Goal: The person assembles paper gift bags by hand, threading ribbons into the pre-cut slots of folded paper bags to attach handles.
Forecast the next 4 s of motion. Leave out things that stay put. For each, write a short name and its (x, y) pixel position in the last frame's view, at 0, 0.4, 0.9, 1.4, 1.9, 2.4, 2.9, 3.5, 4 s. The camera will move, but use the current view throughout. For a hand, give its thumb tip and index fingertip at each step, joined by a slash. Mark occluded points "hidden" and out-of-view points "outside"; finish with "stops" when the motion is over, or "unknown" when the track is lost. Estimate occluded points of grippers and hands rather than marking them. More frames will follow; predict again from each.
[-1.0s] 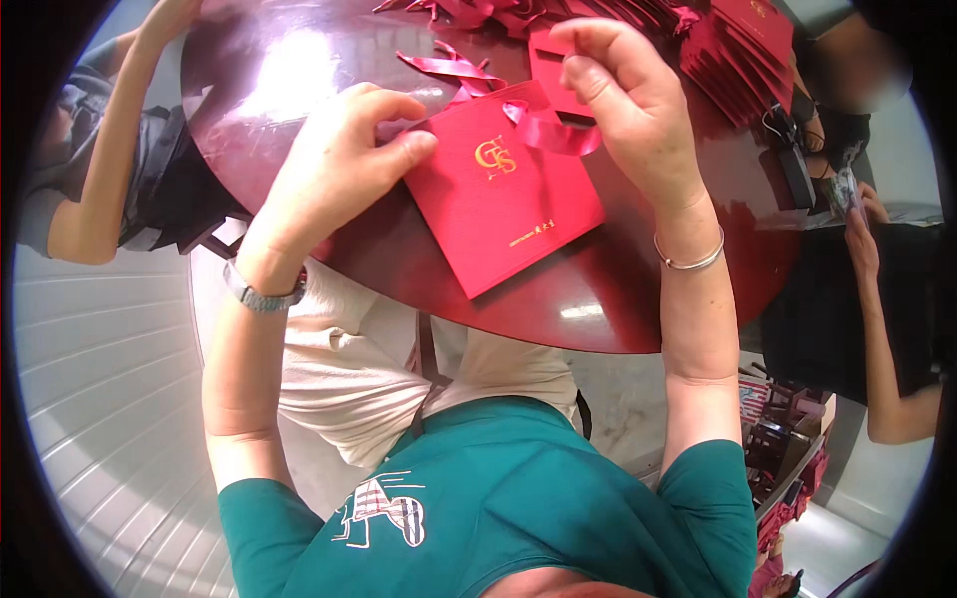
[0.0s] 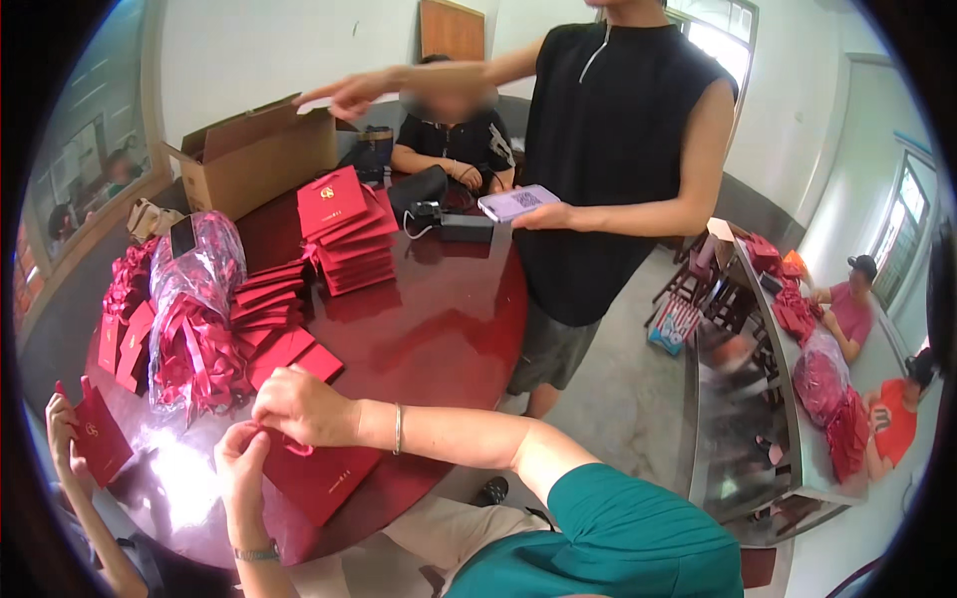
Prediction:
red paper gift bag with gold logo: (318, 468) (314, 480) (306, 450) (315, 450) (310, 466) (326, 470) (331, 468) (319, 459) (314, 458)
red satin ribbon: (293, 443) (275, 440) (275, 449) (284, 451) (283, 481) (297, 467) (302, 464) (290, 459) (287, 464)
left hand: (265, 440)/(265, 433) (261, 445)/(262, 445) (251, 439)/(252, 438) (264, 445)/(262, 442) (257, 463)/(257, 461) (271, 467)/(269, 469) (275, 467)/(272, 472) (267, 448)/(268, 447) (263, 447)/(264, 446)
right hand: (265, 421)/(266, 416) (283, 467)/(276, 457) (733, 249)/(779, 231) (643, 265)/(654, 254) (570, 242)/(654, 217) (417, 170)/(405, 156) (357, 268)/(356, 270) (405, 383)/(401, 388) (404, 388)/(401, 392)

